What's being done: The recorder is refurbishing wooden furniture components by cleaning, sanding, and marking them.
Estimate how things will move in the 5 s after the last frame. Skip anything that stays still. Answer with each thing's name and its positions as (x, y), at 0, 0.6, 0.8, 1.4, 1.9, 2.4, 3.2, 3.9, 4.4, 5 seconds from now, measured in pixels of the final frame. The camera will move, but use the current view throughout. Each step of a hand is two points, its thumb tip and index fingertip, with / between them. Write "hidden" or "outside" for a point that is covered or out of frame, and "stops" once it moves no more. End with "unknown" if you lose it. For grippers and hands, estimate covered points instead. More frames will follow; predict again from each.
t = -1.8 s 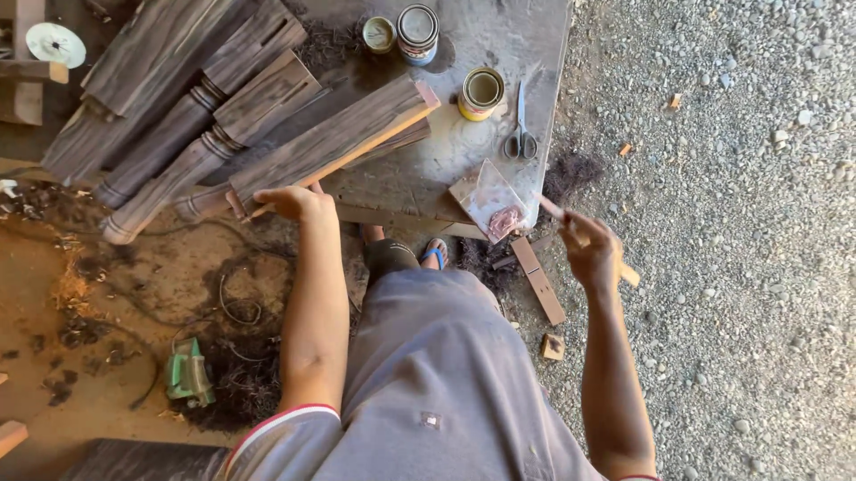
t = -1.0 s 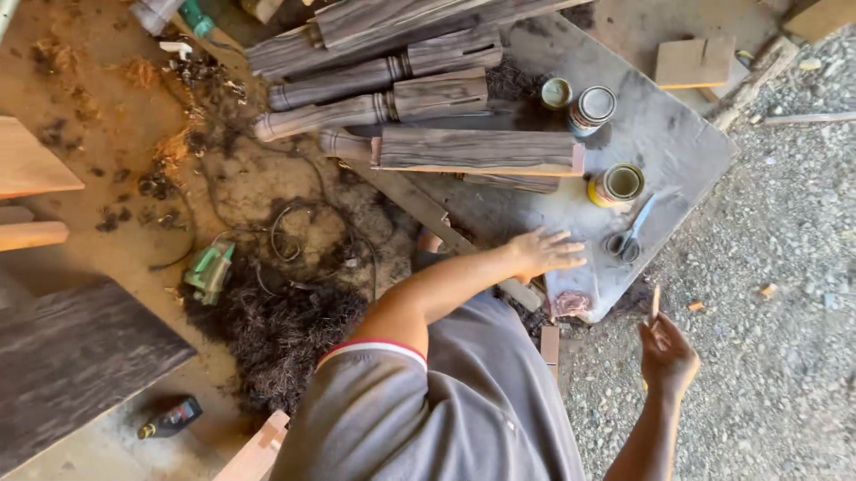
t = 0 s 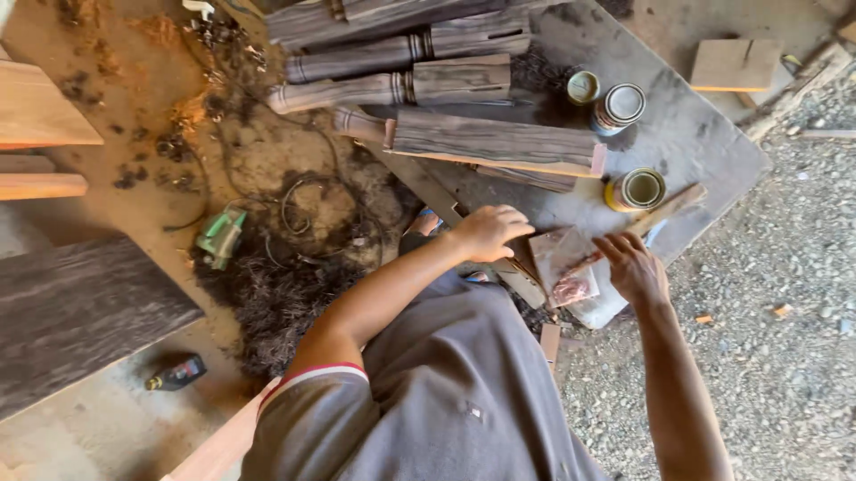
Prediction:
wooden mixing stick: (639, 228) (654, 208) stops
wooden rail board with tenons: (495, 143) (495, 143) (495, 143) (541, 252) (587, 351) (629, 370) (645, 318) (681, 270) (677, 276) (690, 320)
turned wooden table leg: (461, 166) (461, 166) (461, 166) (461, 166) (461, 166) (480, 186) (475, 195) (484, 206) (480, 186) (447, 171)
left hand: (510, 255)/(532, 230) (495, 204)/(505, 151) (495, 219)/(512, 154) (514, 285)/(588, 237) (476, 203)/(495, 156) (450, 224)/(477, 192) (473, 249)/(487, 208) (481, 254)/(492, 215) (488, 245)/(497, 197) (650, 251)/(681, 169)
right hand: (617, 260)/(596, 238) (604, 397)/(571, 397) (566, 304)/(515, 310) (554, 286)/(555, 263) (578, 350)/(589, 354) (600, 339)/(627, 361) (615, 283)/(652, 304) (643, 236)/(672, 244) (623, 236)/(635, 237) (644, 324)/(666, 335)

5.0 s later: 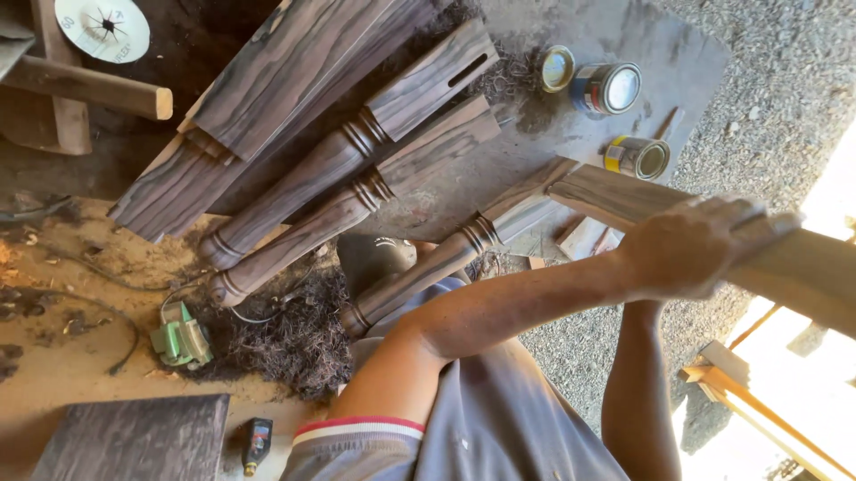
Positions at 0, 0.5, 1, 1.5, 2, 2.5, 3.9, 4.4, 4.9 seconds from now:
wooden rail board with tenons: (716, 243) (726, 247) (709, 293) (720, 245) (735, 279) outside stops
claw hammer: hidden hidden hidden hidden hidden hidden outside outside (138, 221)
left hand: (742, 271)/(798, 210) (730, 263)/(781, 217) (684, 300)/(757, 255) (717, 273)/(776, 225) (690, 253)/(733, 199) (465, 236)/(497, 200) outside outside (203, 308)/(226, 275)
right hand: (652, 230)/(668, 228) (649, 243)/(659, 228) (699, 312)/(720, 250) (689, 249)/(687, 214) (646, 265)/(690, 219) (529, 270)/(566, 240) unknown

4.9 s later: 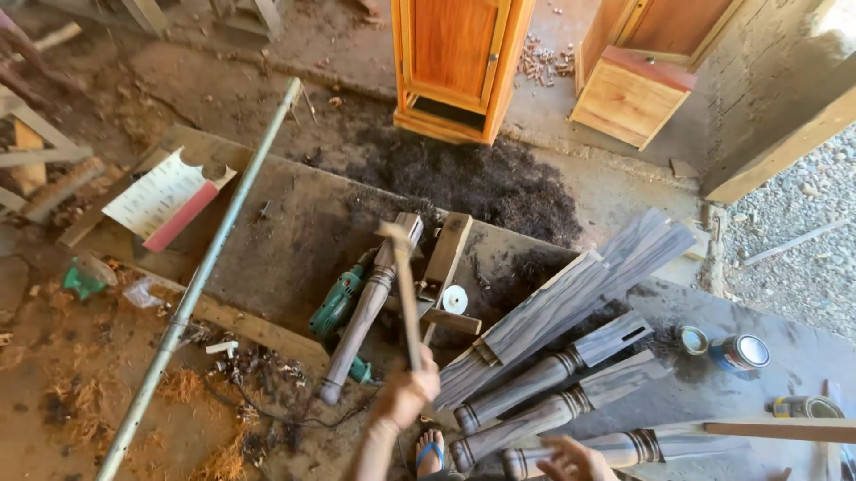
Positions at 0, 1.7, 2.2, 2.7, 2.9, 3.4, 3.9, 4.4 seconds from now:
wooden rail board with tenons: (786, 430) (786, 430) (786, 430) (786, 430) (786, 430) (729, 388) (701, 362) (713, 357)
claw hammer: (405, 294) outside outside outside outside outside (855, 352) (796, 365)
left hand: (408, 363)/(421, 350) outside unknown

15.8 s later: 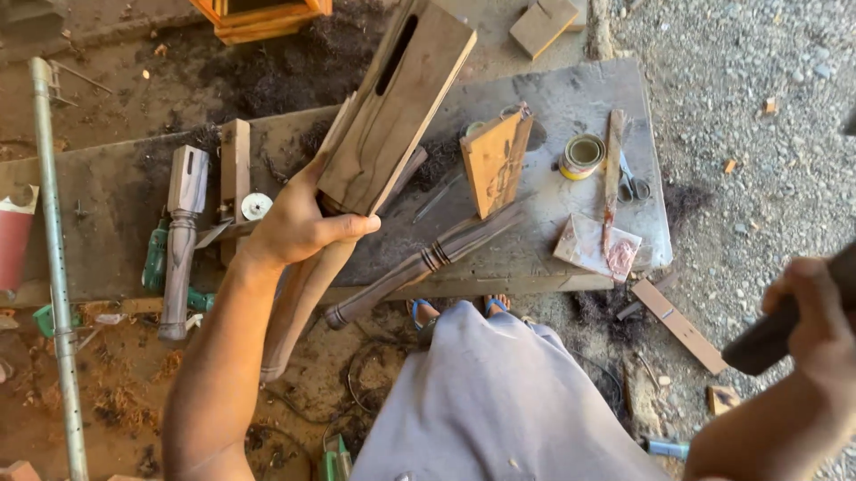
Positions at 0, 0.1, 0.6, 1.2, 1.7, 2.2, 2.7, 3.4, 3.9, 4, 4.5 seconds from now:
turned wooden table leg: (345, 200) (347, 196) (351, 189) (364, 195) (364, 194) (363, 202) (345, 205) (357, 200) (332, 242) (340, 270) (349, 296)
claw hammer: (802, 310) (801, 285) (809, 241) (637, 241) (569, 221) (590, 199) (596, 232) (491, 273) (485, 257) (474, 257) (432, 235)
left hand: (368, 223)/(363, 138) (373, 220)/(365, 133) (370, 222)/(368, 138) (377, 228)/(380, 117) (374, 226)/(381, 103) (381, 225)/(390, 122) (368, 215)/(365, 125) (367, 217)/(357, 139) (342, 261)/(343, 210) (347, 280)/(353, 237) (340, 313)/(362, 273)
right hand: (791, 285)/(785, 301) (782, 262)/(766, 290) (762, 265)/(788, 238) (610, 272)/(630, 215) (547, 244)/(570, 185) (567, 234)/(583, 181) (577, 261)/(592, 240) (485, 287)/(500, 274) (488, 277)/(488, 258) (473, 272)/(469, 247) (424, 238)/(421, 212)

